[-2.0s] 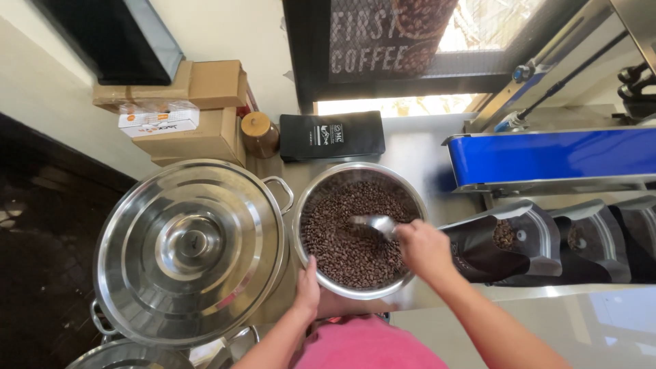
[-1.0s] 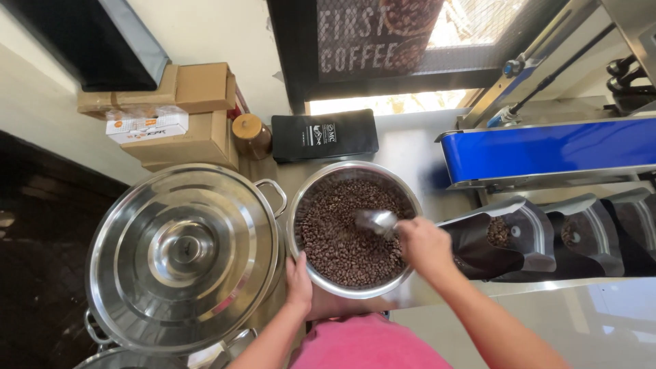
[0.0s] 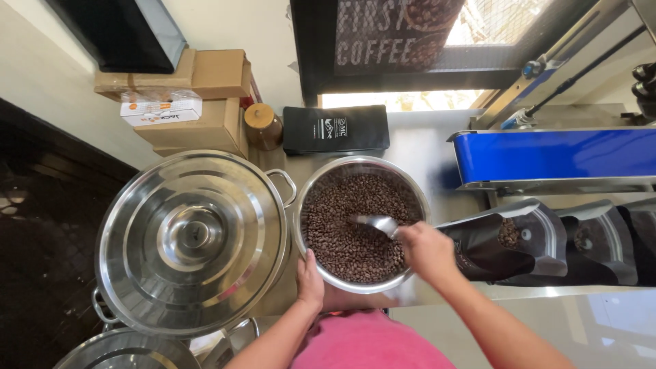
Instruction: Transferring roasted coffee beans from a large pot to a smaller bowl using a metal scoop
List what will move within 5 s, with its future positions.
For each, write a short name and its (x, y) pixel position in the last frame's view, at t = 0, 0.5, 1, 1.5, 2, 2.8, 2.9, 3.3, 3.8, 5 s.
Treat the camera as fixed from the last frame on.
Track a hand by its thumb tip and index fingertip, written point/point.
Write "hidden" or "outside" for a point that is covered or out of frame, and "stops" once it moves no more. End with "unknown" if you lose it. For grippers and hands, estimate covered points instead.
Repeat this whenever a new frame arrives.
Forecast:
metal scoop: (382, 224) (378, 237) (374, 238) (370, 229) (370, 236) (383, 215) (368, 223) (378, 200) (377, 213) (366, 237)
left hand: (306, 245)/(308, 249) (300, 235)/(305, 238) (306, 254)/(312, 256) (300, 235)/(303, 236) (310, 244)/(308, 246) (305, 243)/(309, 246) (308, 247)/(309, 246) (304, 227)/(302, 227) (306, 241)/(304, 242) (311, 246)/(308, 250)
right hand: (404, 235)/(403, 234) (395, 244)/(399, 244) (397, 244)/(392, 241) (390, 238)/(389, 234) (393, 245)/(391, 243) (401, 229)/(400, 230) (388, 235)/(387, 233) (396, 212)/(395, 211) (395, 227)/(393, 223) (389, 244)/(389, 246)

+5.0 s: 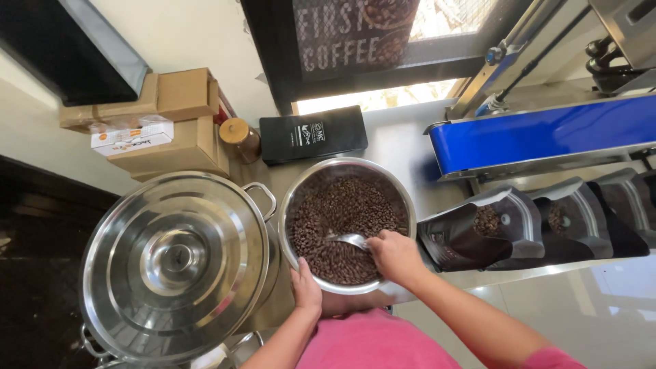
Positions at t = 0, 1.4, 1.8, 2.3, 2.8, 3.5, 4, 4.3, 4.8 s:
metal scoop: (353, 241) (357, 202) (373, 216) (376, 199) (370, 224) (355, 216) (356, 230) (380, 200) (371, 228)
left hand: (300, 256)/(299, 260) (289, 234)/(295, 240) (291, 246)/(298, 253) (289, 244)/(290, 250) (292, 246)/(296, 256) (286, 246)/(291, 247) (310, 263)/(315, 272) (293, 239)/(288, 244) (293, 248)/(294, 256)
right hand: (376, 246)/(376, 247) (376, 215)/(375, 213) (393, 231)/(390, 228) (392, 213)/(390, 211) (390, 235)/(388, 231) (374, 225)/(372, 222) (379, 244)/(373, 237) (401, 214)/(401, 215) (394, 231)/(396, 231)

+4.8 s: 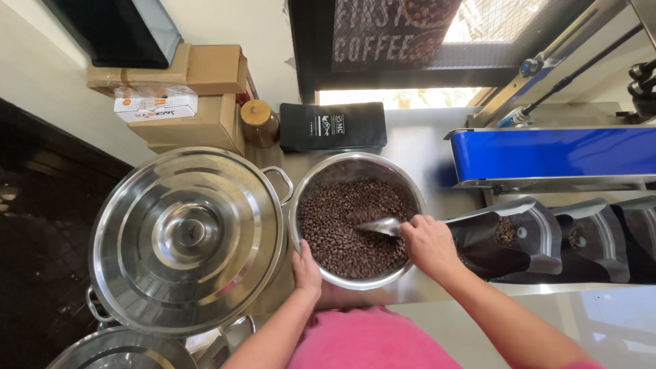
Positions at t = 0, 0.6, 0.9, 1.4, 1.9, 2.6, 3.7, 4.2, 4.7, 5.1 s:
metal scoop: (383, 227) (389, 190) (374, 224) (367, 229) (365, 222) (396, 194) (390, 191) (373, 222) (390, 194) (370, 240)
left hand: (303, 238)/(301, 245) (301, 228)/(302, 229) (299, 231)/(303, 232) (310, 244)/(308, 241) (299, 224)/(295, 225) (304, 229)/(295, 229) (301, 234)/(295, 235) (305, 239)/(302, 245) (302, 231)/(298, 234) (301, 229)/(302, 234)
right hand: (407, 232)/(408, 233) (406, 204)/(406, 205) (397, 234)/(395, 232) (395, 238)/(389, 233) (390, 229)/(393, 231) (414, 210)/(413, 208) (405, 208)/(407, 207) (395, 237)/(396, 233) (408, 210)/(408, 208) (395, 245)/(398, 246)

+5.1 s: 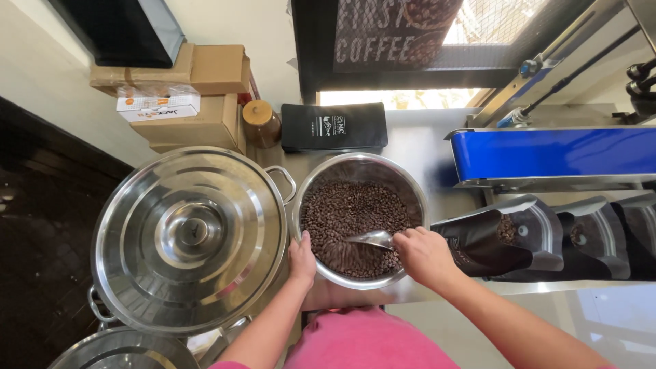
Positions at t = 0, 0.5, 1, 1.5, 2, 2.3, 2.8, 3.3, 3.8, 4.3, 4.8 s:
metal scoop: (374, 239) (385, 223) (375, 228) (380, 227) (371, 225) (374, 219) (373, 201) (378, 210) (379, 196) (379, 212) (378, 195)
left hand: (305, 228)/(305, 233) (315, 248)/(313, 245) (304, 232)/(307, 229) (309, 248)/(306, 244) (302, 231)/(300, 237) (314, 248)/(312, 254) (304, 227)/(307, 233) (311, 243)/(314, 250) (305, 220)/(303, 221) (306, 232)/(306, 237) (303, 231)/(304, 231)
right hand: (399, 243)/(402, 244) (411, 236)/(407, 235) (402, 235)/(400, 237) (406, 236)/(404, 236) (394, 232)/(398, 232) (395, 233)/(397, 233) (391, 211)/(394, 211) (399, 226)/(400, 228) (397, 210)/(398, 208) (399, 234)/(397, 230) (397, 210)/(398, 209)

